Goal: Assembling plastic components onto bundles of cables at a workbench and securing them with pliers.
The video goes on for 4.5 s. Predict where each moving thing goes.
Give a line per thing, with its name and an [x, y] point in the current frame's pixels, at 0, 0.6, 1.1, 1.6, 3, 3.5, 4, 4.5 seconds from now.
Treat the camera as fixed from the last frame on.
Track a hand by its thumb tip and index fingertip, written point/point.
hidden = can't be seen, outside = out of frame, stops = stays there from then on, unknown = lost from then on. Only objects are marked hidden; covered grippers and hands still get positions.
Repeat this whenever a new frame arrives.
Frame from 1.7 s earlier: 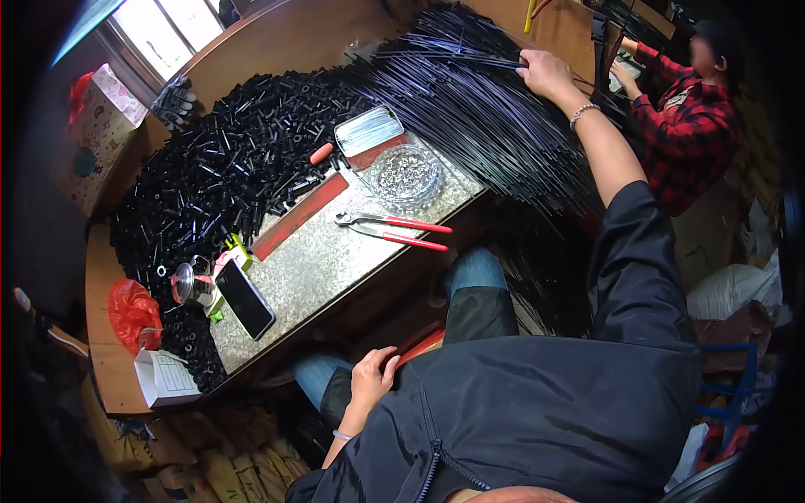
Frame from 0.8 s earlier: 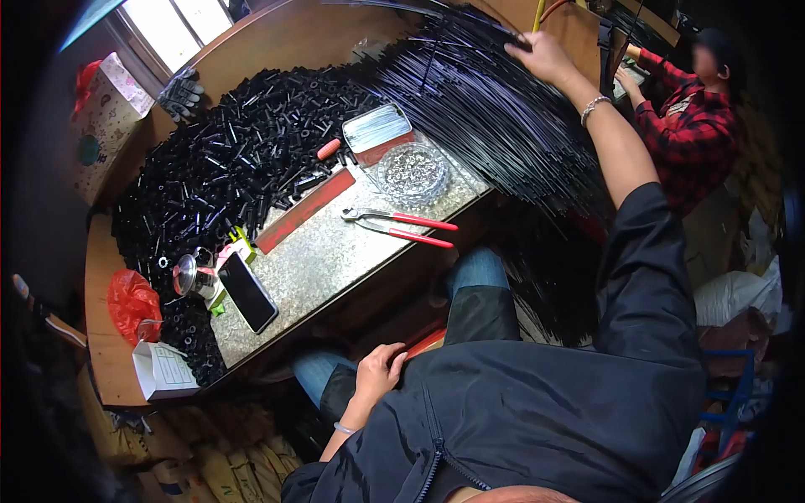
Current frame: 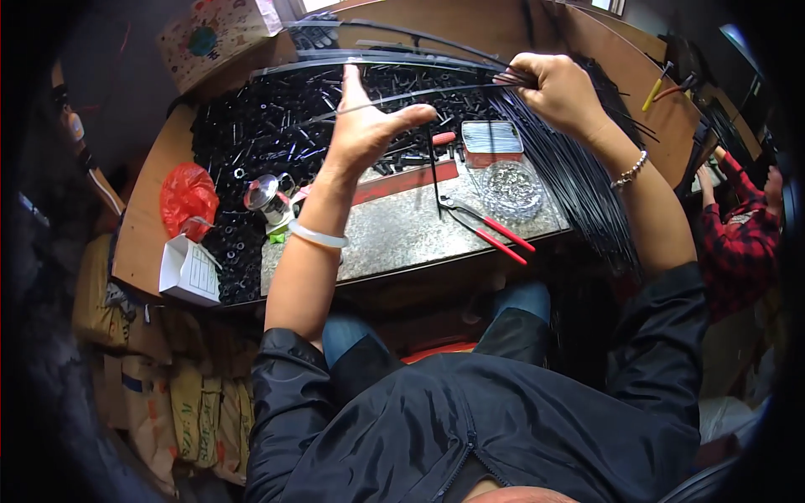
bundle of black umbrella ribs: [421, 60] [377, 103] [317, 126] [378, 163] [377, 219] [390, 199] [387, 192] [467, 167]
left hand: [435, 114]/[364, 65] [342, 96]/[336, 81] [302, 109]/[305, 88] [393, 160]/[402, 130] [369, 166]/[368, 139] [405, 161]/[404, 135] [407, 175]/[418, 155] [429, 228]/[436, 222]
right hand: [518, 83]/[518, 72] [509, 126]/[518, 108] [591, 99]/[585, 70] [417, 176]/[419, 106] [632, 160]/[635, 161] [604, 122]/[599, 113] [483, 267]/[466, 228] [520, 263]/[506, 281]

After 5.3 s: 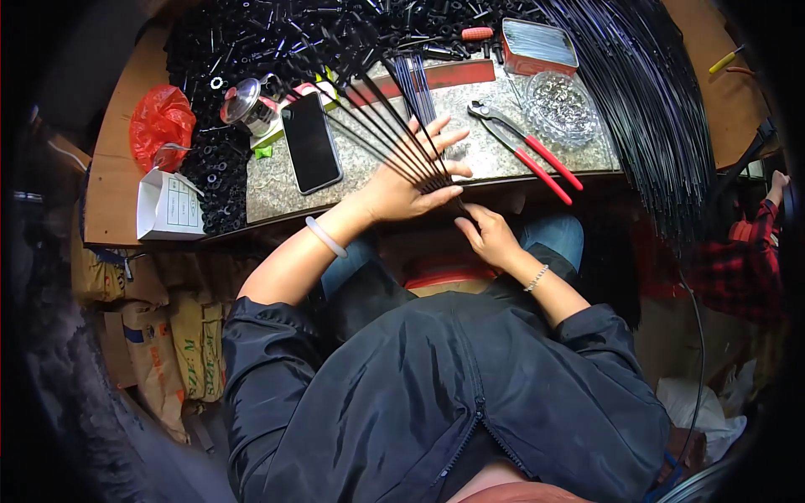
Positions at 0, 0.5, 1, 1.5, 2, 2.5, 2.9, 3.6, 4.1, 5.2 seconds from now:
bundle of black umbrella ribs: [421, 163] [442, 187] stops
thin silver wire: hidden hidden hidden [518, 22] [425, 58] [424, 63] [422, 64] stops
left hand: [455, 192]/[475, 172] [440, 200]/[489, 188] unknown
right hand: [461, 223]/[465, 206] [542, 60]/[544, 53] [536, 45]/[540, 40] [519, 27]/[521, 21] [438, 62]/[441, 59] [435, 62]/[440, 59] [434, 62]/[438, 59] [429, 62]/[430, 60] [431, 62]/[434, 59] [429, 61]/[422, 55]

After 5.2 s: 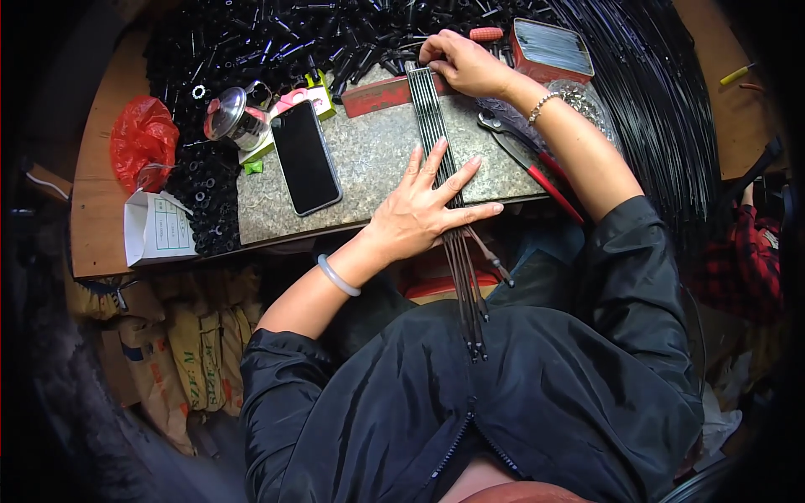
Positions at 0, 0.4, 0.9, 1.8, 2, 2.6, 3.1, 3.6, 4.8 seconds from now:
bundle of black umbrella ribs: [449, 207] [450, 202] [450, 202] hidden hidden [451, 202] hidden hidden [445, 176]
thin silver wire: [419, 68] [418, 68] [490, 13] hidden hidden hidden hidden hidden hidden
right hand: [433, 63]/[426, 57] [435, 63]/[423, 60] [498, 21]/[499, 13] [438, 58]/[439, 56] [433, 60]/[432, 58] [430, 59]/[443, 62] [429, 63]/[431, 60] [428, 61]/[428, 59] [552, 42]/[555, 38]

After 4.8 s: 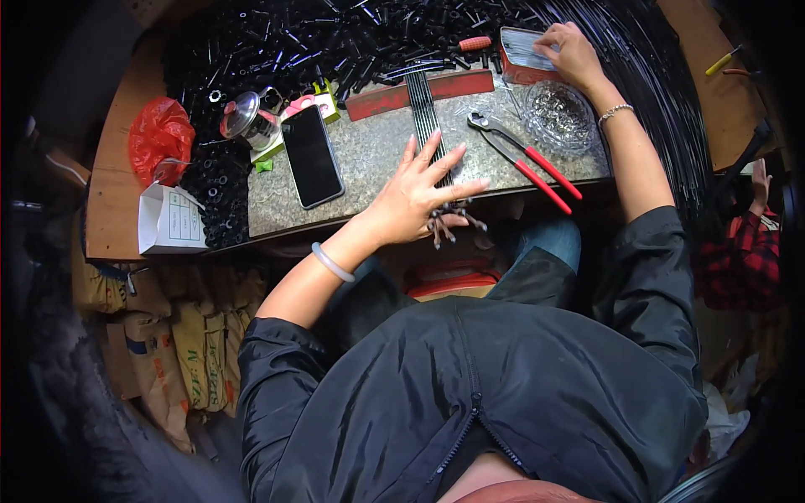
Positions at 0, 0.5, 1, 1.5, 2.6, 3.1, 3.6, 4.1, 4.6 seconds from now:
bundle of black umbrella ribs: [436, 170] [435, 179] [447, 199] [449, 204] [464, 184] [650, 262] [560, 270] [458, 274] [474, 349]
thin silver wire: [414, 69] [420, 86] [430, 92] [425, 94] hidden hidden hidden [441, 246] [458, 218]
thin silver wire: hidden [528, 96] [515, 225] [490, 235] [489, 197] [719, 258] [621, 258] [459, 255] [472, 228]
left hand: [462, 219]/[488, 183] [481, 201]/[498, 151] [488, 230]/[499, 200] [489, 242]/[490, 210] [441, 181]/[452, 119] [381, 280]/[385, 254] [421, 277]/[452, 223] [316, 329]/[473, 221] [405, 272]/[419, 176]
right hand: [537, 47]/[539, 43] [560, 103]/[549, 92] [546, 223]/[545, 214] [530, 234]/[520, 221] [445, 211]/[463, 211] [615, 299]/[578, 262] [416, 248]/[414, 242] [433, 290]/[425, 276] [464, 251]/[438, 267]

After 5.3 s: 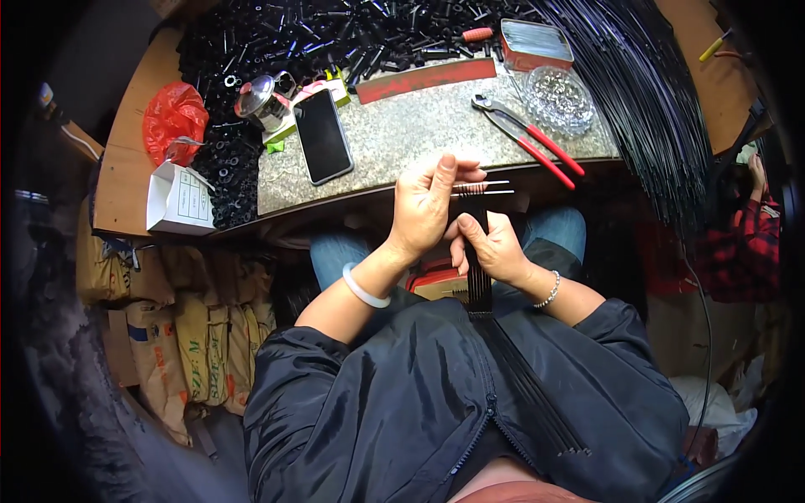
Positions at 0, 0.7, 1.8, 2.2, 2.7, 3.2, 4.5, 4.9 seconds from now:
bundle of black umbrella ribs: [482, 314] [483, 295] [484, 303] [478, 309] [479, 322] hidden [485, 316] [483, 316]
thin silver wire: [478, 184] [480, 176] [483, 183] [480, 198] [473, 209] hidden [477, 200] [480, 200]
short black plastic notch cap: hidden hidden [362, 26] [407, 168] [415, 192] [444, 190] [457, 192] [451, 192]
long black plastic runner sleeve: hidden hidden [359, 31] [377, 173] [381, 197] [402, 187] [400, 206] [398, 208]
left hand: [446, 158]/[474, 165] [436, 56]/[434, 47] [384, 19]/[377, 27] [404, 160]/[422, 161] [406, 185]/[430, 183] [435, 180]/[450, 167] [426, 190]/[451, 184] [431, 202]/[449, 185]
right hand: [462, 217]/[449, 237] [468, 203]/[455, 223] [472, 212]/[457, 230] [472, 219]/[464, 212] [467, 233]/[462, 235] unknown

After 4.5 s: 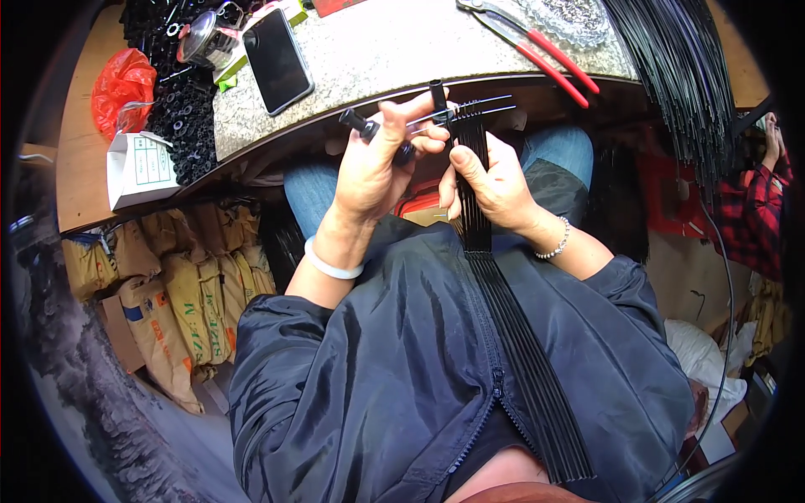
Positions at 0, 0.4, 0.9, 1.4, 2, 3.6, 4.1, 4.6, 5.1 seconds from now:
short black plastic notch cap: [440, 106] [433, 106] [434, 108] [433, 106] [437, 101] [450, 125] [449, 124] [451, 126] hidden
long black plastic runner sleeve: [367, 128] [364, 131] [378, 125] [385, 118] [388, 108] [434, 67] [433, 66] [435, 71] [447, 74]
left hand: [399, 105]/[433, 97] [405, 120]/[430, 98] [436, 131]/[438, 101] [433, 128]/[436, 122] [432, 119]/[440, 118] [434, 66]/[454, 68] [437, 79]/[459, 86] [445, 87]/[462, 93] [462, 133]/[463, 86]
right hand: [457, 148]/[440, 149] [449, 150]/[436, 137] [465, 142]/[435, 149] [469, 131]/[429, 160] [467, 121]/[435, 184] [472, 124]/[448, 179] [472, 126]/[448, 180] [474, 127]/[450, 181] [485, 128]/[457, 184]

